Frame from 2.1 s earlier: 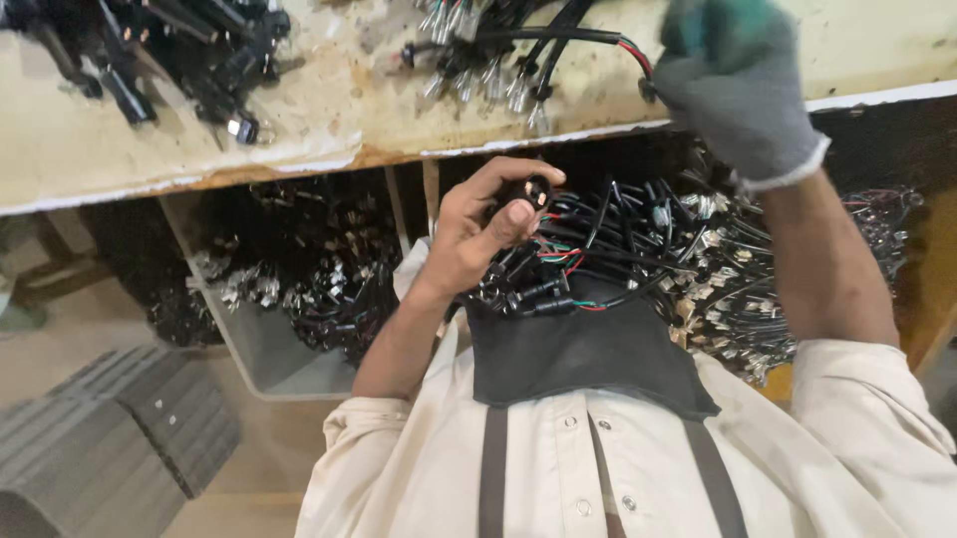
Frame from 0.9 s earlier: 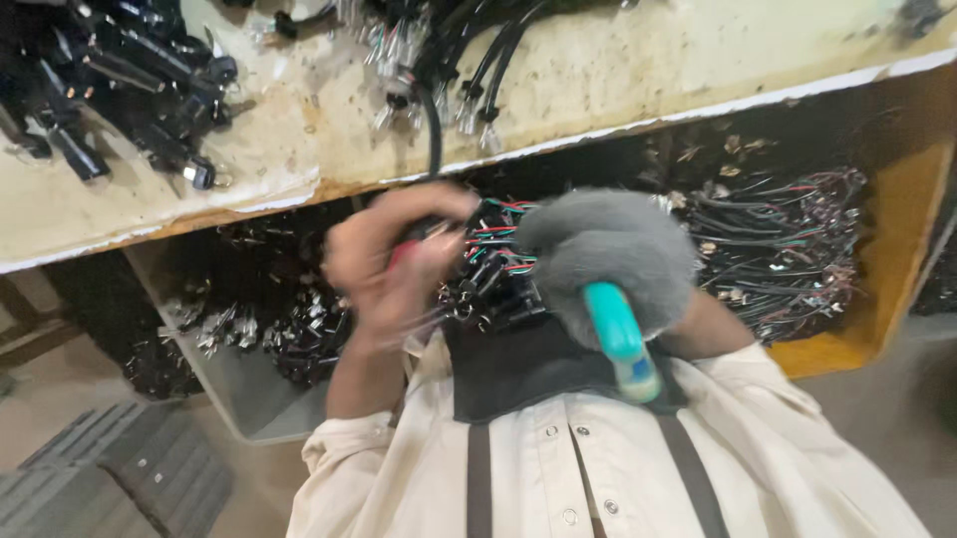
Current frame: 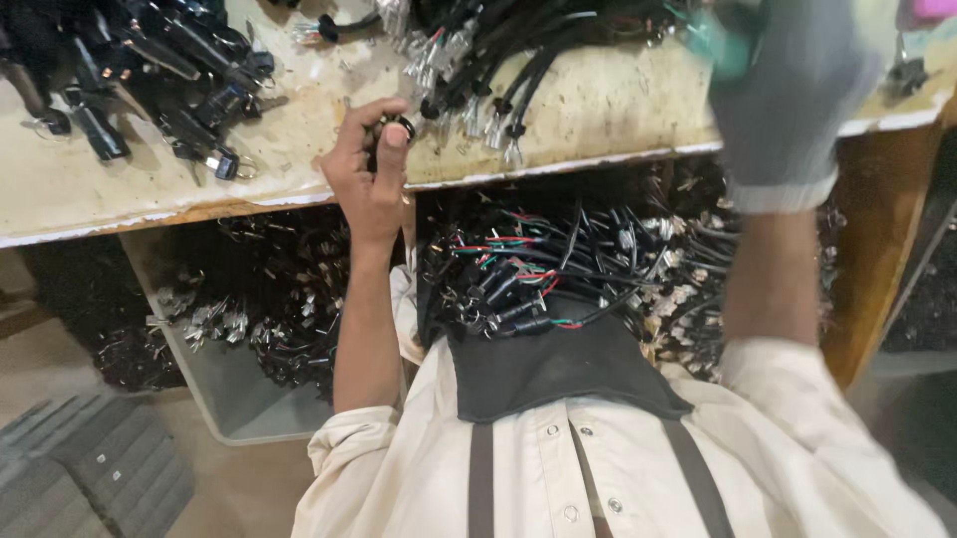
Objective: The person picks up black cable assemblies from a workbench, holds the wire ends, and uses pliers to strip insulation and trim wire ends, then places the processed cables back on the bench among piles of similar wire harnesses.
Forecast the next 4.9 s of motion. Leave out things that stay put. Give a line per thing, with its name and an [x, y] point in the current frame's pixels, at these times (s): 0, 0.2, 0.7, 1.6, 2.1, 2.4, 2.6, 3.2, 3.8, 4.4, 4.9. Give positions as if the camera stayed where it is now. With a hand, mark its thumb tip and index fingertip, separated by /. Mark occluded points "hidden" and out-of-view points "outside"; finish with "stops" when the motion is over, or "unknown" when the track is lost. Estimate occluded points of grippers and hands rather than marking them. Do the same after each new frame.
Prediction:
teal-handled pliers: [718, 42] [625, 137] [589, 301] [544, 35] [659, 86] [620, 132] [640, 106] [602, 139] [544, 298] [757, 154] [702, 60]
black ignition switch: [387, 138] [387, 138] [534, 225] hidden hidden hidden hidden hidden hidden hidden hidden
black cable harness: hidden [572, 54] [562, 107] [597, 239] hidden hidden hidden hidden hidden hidden hidden
black ignition switch: hidden hidden hidden hidden hidden hidden hidden [512, 215] [521, 222] [532, 256] hidden
black cable harness: hidden hidden hidden hidden hidden [521, 88] [536, 89] [522, 95] [444, 155] [486, 159] hidden
left hand: [399, 130]/[398, 112] [394, 135]/[394, 107] [537, 228]/[550, 205] [535, 316]/[589, 246] [392, 63]/outside unknown
right hand: outside [617, 141]/[644, 128] [577, 252]/[575, 230] [492, 56]/[497, 39] [661, 37]/[664, 11] [634, 138]/[636, 101] [626, 128]/[656, 94] [613, 147]/[620, 118] [567, 259]/[548, 237] [583, 187]/[592, 161] [710, 21]/outside

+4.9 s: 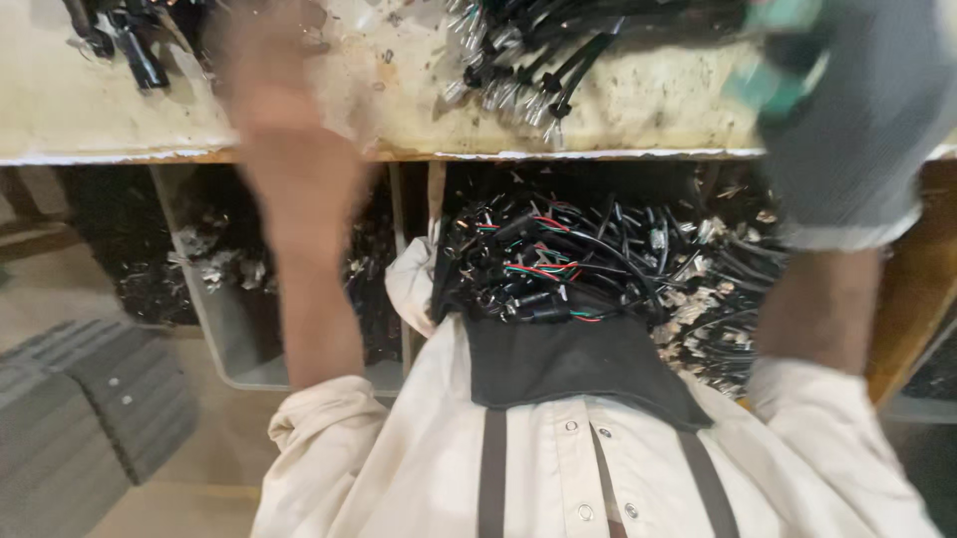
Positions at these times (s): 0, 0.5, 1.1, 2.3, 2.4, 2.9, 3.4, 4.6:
teal-handled pliers: [781, 57] [683, 97] [656, 132] [648, 132] [645, 143] [699, 199] [846, 282] [631, 120]
black ignition switch: hidden [314, 20] [479, 126] [539, 187] [543, 188] [537, 202] [542, 248] hidden
black cable harness: hidden [586, 67] [590, 78] [539, 84] [530, 83] [572, 101] [526, 135] hidden
left hand: [373, 95]/[307, 10] [339, 5]/outside [491, 153]/[490, 102] [539, 208]/[552, 170] [535, 206]/[550, 169] [552, 213]/[567, 183] [566, 252]/[570, 214] [534, 208]/[541, 145]
right hand: [798, 14]/outside [696, 103]/[718, 83] [649, 126]/[699, 114] [655, 138]/[681, 124] [643, 149]/[661, 133] [629, 175]/[647, 165] [621, 239]/[637, 216] [636, 125]/[665, 110]

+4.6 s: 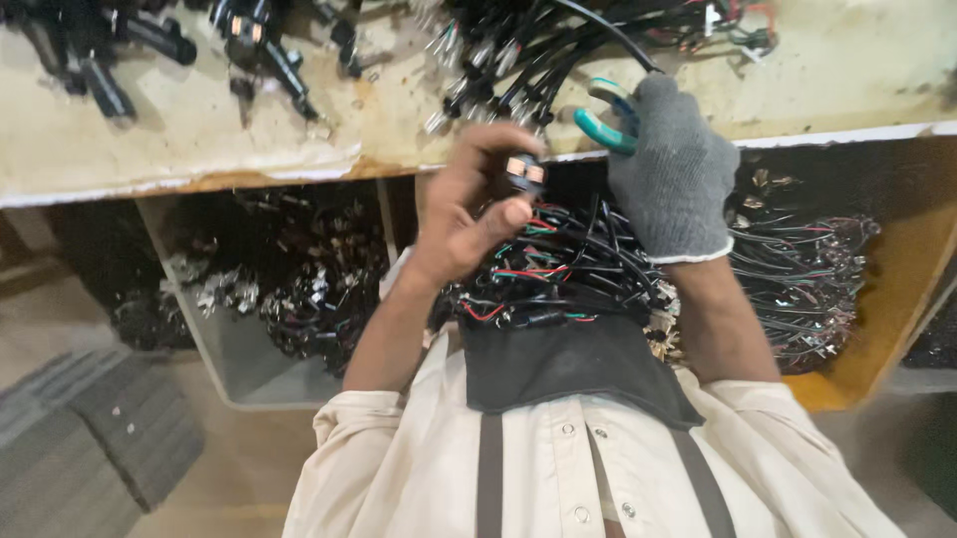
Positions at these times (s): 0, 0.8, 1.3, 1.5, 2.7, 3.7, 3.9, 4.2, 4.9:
teal-handled pliers: [610, 118] [848, 230] [665, 58] [621, 16] [634, 248] [628, 40] [631, 46] [635, 58] [644, 80]
black ignition switch: [522, 173] [539, 227] [579, 308] hidden hidden hidden hidden hidden hidden
black cable harness: [601, 24] [556, 108] [594, 164] hidden hidden hidden hidden hidden hidden
black ignition switch: hidden hidden hidden hidden [537, 196] [493, 231] hidden hidden hidden
black cable harness: hidden hidden hidden hidden [568, 85] [512, 94] [619, 128] hidden hidden
left hand: [521, 212]/[523, 149] [556, 241]/[557, 203] [601, 305]/[624, 236] [559, 289]/[616, 236] [534, 210]/[541, 163] [563, 249]/[561, 160] [599, 282]/[620, 196] [494, 313]/[524, 284] outside
right hand: [616, 122]/[642, 106] [654, 201]/[654, 201] [587, 7]/[586, 32] [574, 3]/[584, 15] [591, 203]/[581, 193] [567, 38]/[575, 40] unknown

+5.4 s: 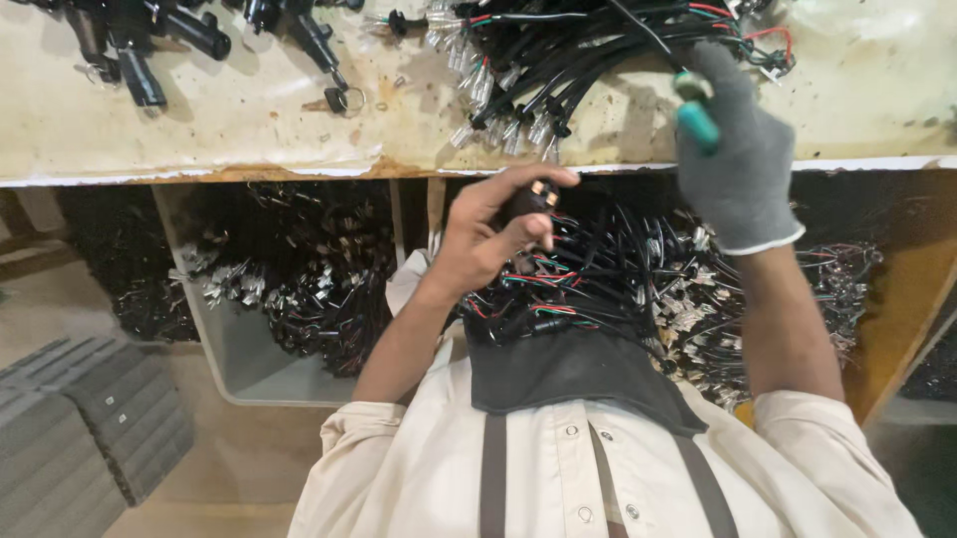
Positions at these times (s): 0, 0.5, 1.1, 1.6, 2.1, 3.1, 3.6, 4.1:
teal-handled pliers: [695, 108] [627, 231] [768, 111] [642, 78] [716, 148] [634, 257] [820, 207] [626, 147]
black ignition switch: [532, 202] [553, 219] hidden hidden hidden hidden hidden hidden
black cable harness: [643, 27] [506, 171] [641, 283] hidden hidden hidden hidden hidden
black ignition switch: [311, 39] [311, 39] [311, 39] [313, 47] [382, 152] [543, 231] [565, 268] hidden
black cable harness: hidden hidden hidden [561, 88] [605, 91] [497, 157] [522, 192] hidden
black cable harness: hidden hidden hidden hidden hidden [549, 95] [549, 95] [526, 100]
left hand: [554, 221]/[562, 181] [571, 234]/[571, 192] [560, 276]/[591, 208] [333, 44]/outside [373, 169]/[381, 104] [555, 233]/[564, 207] [589, 290]/[591, 217] [337, 30]/outside
right hand: [667, 111]/[682, 59] [597, 201]/[600, 192] [687, 118]/[696, 104] [693, 78]/[685, 50] [720, 164]/[741, 144] [592, 254]/[600, 234] [606, 193]/[627, 171] [645, 151]/[653, 131]

